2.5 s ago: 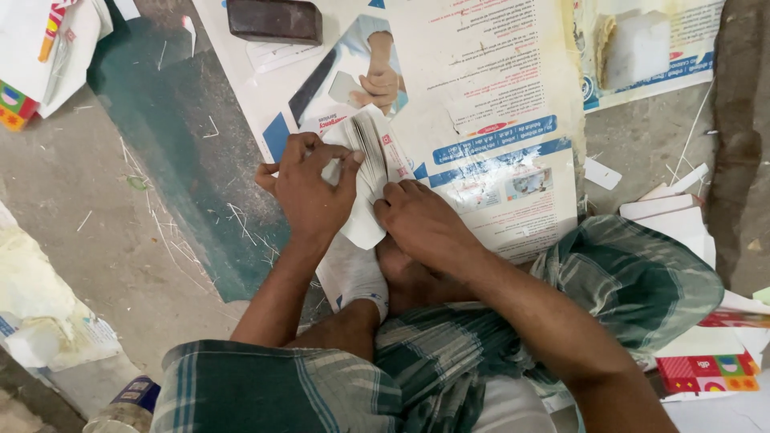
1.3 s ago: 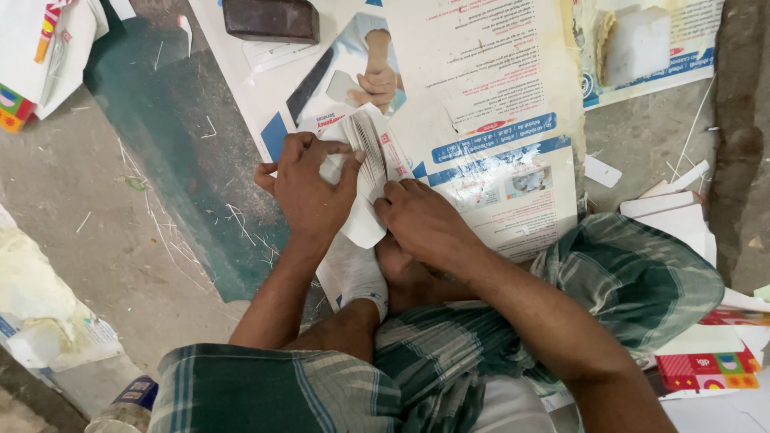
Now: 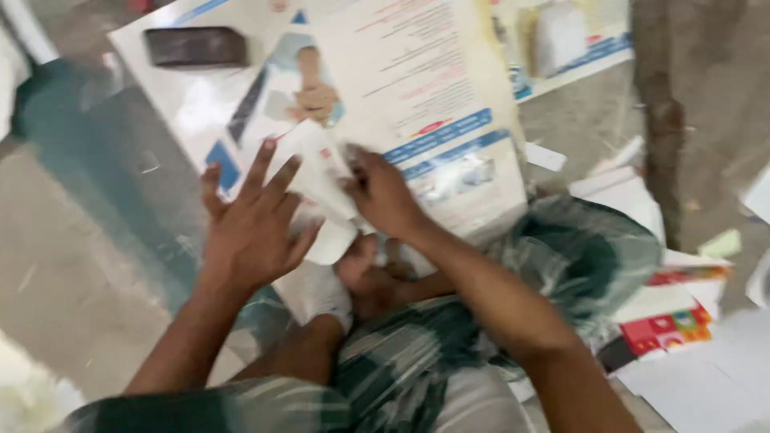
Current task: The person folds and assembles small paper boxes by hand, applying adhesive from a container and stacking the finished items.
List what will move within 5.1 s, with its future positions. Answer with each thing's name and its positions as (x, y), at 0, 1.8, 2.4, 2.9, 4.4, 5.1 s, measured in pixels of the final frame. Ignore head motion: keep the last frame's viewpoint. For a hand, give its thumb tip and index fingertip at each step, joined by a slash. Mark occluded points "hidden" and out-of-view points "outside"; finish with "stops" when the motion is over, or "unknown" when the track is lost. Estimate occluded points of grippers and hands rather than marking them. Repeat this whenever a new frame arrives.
stack of white printed paper blanks: (318, 186) hidden (308, 137) (304, 183) (285, 149) (279, 147)
right hand: (336, 180)/(342, 149) (623, 232)/(649, 236) (335, 178)/(348, 149) (341, 188)/(339, 132) (346, 189)/(343, 157) (362, 130)/(368, 100)

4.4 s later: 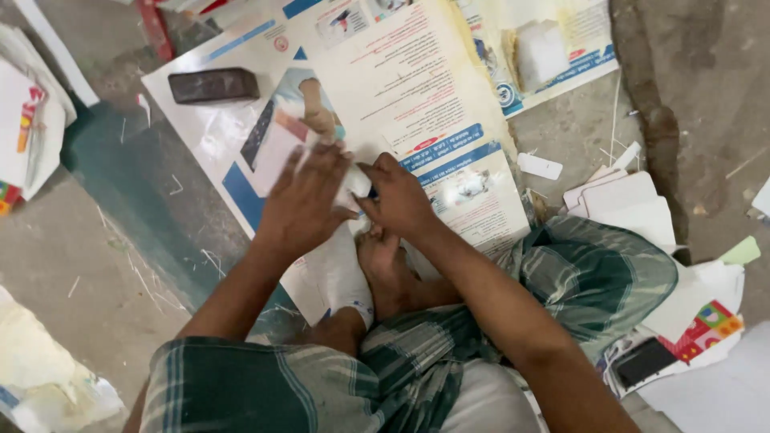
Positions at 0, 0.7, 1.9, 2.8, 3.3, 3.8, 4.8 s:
stack of white printed paper blanks: (307, 162) (302, 161) (319, 178) (313, 164) (330, 177) (334, 161) (326, 182)
dark brown rectangular block: (214, 85) (214, 85) (391, 114) (381, 157) (399, 152) (369, 127) (329, 114)
left hand: (353, 215)/(329, 153) (388, 219)/(366, 153) (377, 214)/(350, 146) (380, 212)/(350, 134) (386, 194)/(350, 123) (400, 207)/(364, 172) (431, 255)/(404, 178)
right hand: (361, 199)/(358, 170) (373, 143)/(379, 119) (378, 137)/(357, 111) (369, 170)/(365, 137) (376, 132)/(376, 100) (362, 147)/(355, 119) (331, 152)/(314, 71)

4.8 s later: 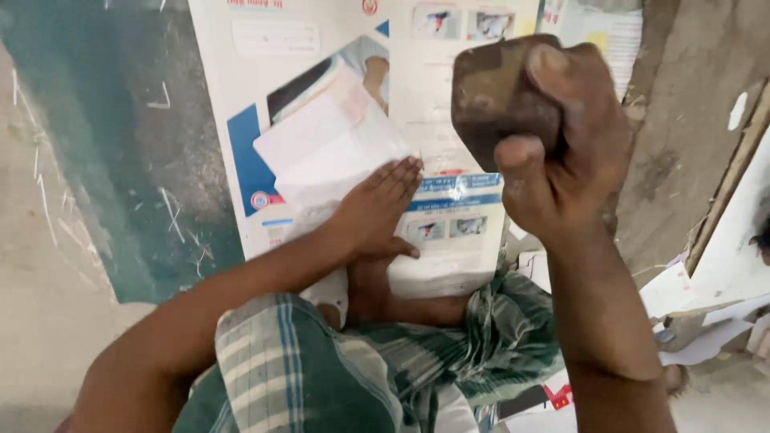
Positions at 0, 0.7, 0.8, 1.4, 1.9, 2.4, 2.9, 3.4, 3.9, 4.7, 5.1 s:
stack of white printed paper blanks: (331, 144) (331, 133) (321, 129) (332, 163) (342, 129) (339, 143) (363, 141) (381, 127) (399, 131) (400, 130) (381, 144)
dark brown rectangular block: (505, 102) outside stops
left hand: (416, 257)/(416, 173) (389, 199)/(385, 142) (402, 160)/(407, 103) (306, 158)/(301, 135) (344, 166)/(283, 85) (327, 175)/(309, 131) (329, 145)/(342, 143) (356, 137)/(349, 133) (374, 162)/(364, 145) (357, 147)/(357, 128) (332, 118)/(354, 118)
right hand: (510, 148)/(543, 54) (416, 109)/(416, 89) (413, 132)/(416, 124) (360, 174)/(370, 151) (350, 172)/(387, 118) (371, 171)/(375, 136) (398, 192)/(389, 166) (390, 181)/(395, 155) (410, 148)/(440, 117) (403, 148)/(424, 132) (412, 175)/(412, 161)

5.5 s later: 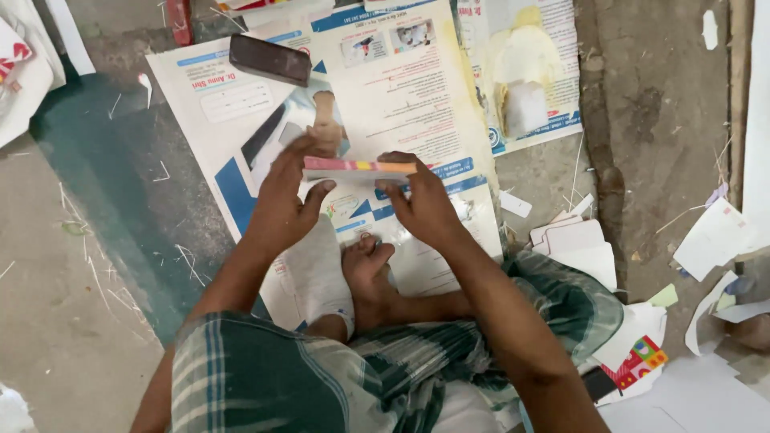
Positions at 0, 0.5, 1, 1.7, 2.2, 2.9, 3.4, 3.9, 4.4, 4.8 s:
stack of white printed paper blanks: (357, 171) (355, 173) (349, 142) (341, 137) (348, 141) (337, 141) (351, 145) (362, 145) stops
left hand: (330, 177)/(324, 151) (343, 193)/(323, 154) (326, 173)/(317, 160) (342, 183)/(353, 165) (332, 187)/(365, 155) (327, 190)/(359, 161) (330, 184)/(366, 162) (328, 185)/(373, 163) (336, 186)/(375, 170) (340, 198)/(375, 170)
right hand: (384, 183)/(385, 163) (394, 190)/(397, 153) (400, 179)/(407, 145) (384, 172)/(404, 171) (385, 171)/(391, 170) (412, 152)/(423, 162) (427, 169)/(434, 184) (436, 168)/(455, 176) (376, 202)/(385, 208) (371, 205)/(382, 211)

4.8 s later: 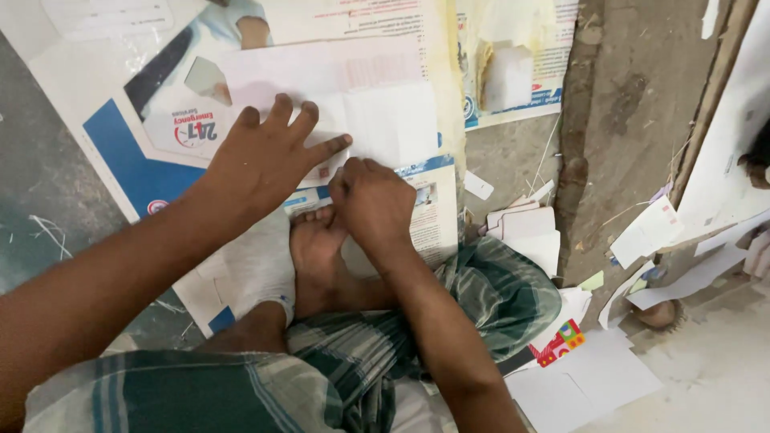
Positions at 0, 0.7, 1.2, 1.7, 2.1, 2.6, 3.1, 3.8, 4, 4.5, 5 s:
stack of white printed paper blanks: (327, 106) (332, 96) (333, 91) (332, 102) (332, 111) (329, 111) (327, 108) (328, 111) (324, 110) (327, 100) (330, 107)
white glue applicator pad: (505, 78) (520, 67) (538, 54) (423, 134) (418, 135) (380, 134) (413, 125) (367, 175) (456, 172) (480, 166) (480, 138)
left hand: (295, 165)/(343, 135) (313, 179)/(345, 129) (343, 169)/(342, 128) (342, 171)/(342, 88) (342, 181)/(337, 88) (341, 188)/(343, 91) (339, 189)/(337, 89) (335, 198)/(336, 85) (328, 197)/(332, 84) (329, 192)/(336, 76) (336, 184)/(341, 71)
right hand: (334, 178)/(346, 186) (513, 66)/(545, 48) (539, 40)/(561, 14) (407, 158)/(431, 130) (406, 156)/(432, 131) (372, 157)/(395, 126) (404, 145)/(429, 117) (371, 199)/(389, 165) (436, 185)/(461, 155) (466, 176)/(502, 153) (484, 138)/(492, 123)

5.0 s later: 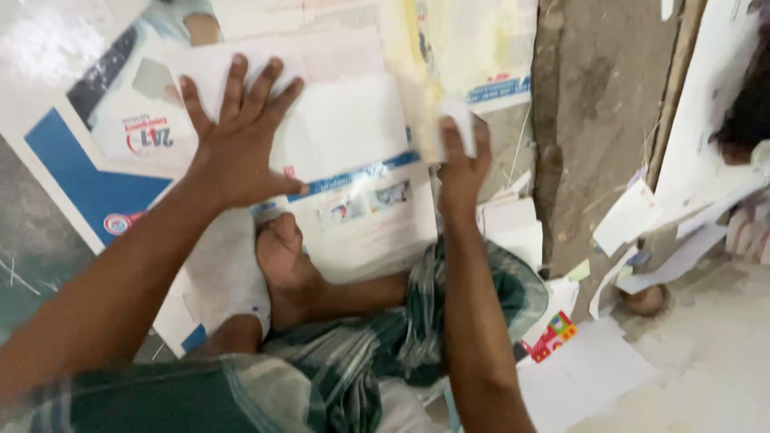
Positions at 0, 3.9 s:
stack of white printed paper blanks: (291, 106) (286, 64)
left hand: (306, 184)/(298, 69) (293, 89)/(289, 46)
right hand: (450, 125)/(456, 110) (336, 155)/(321, 133)

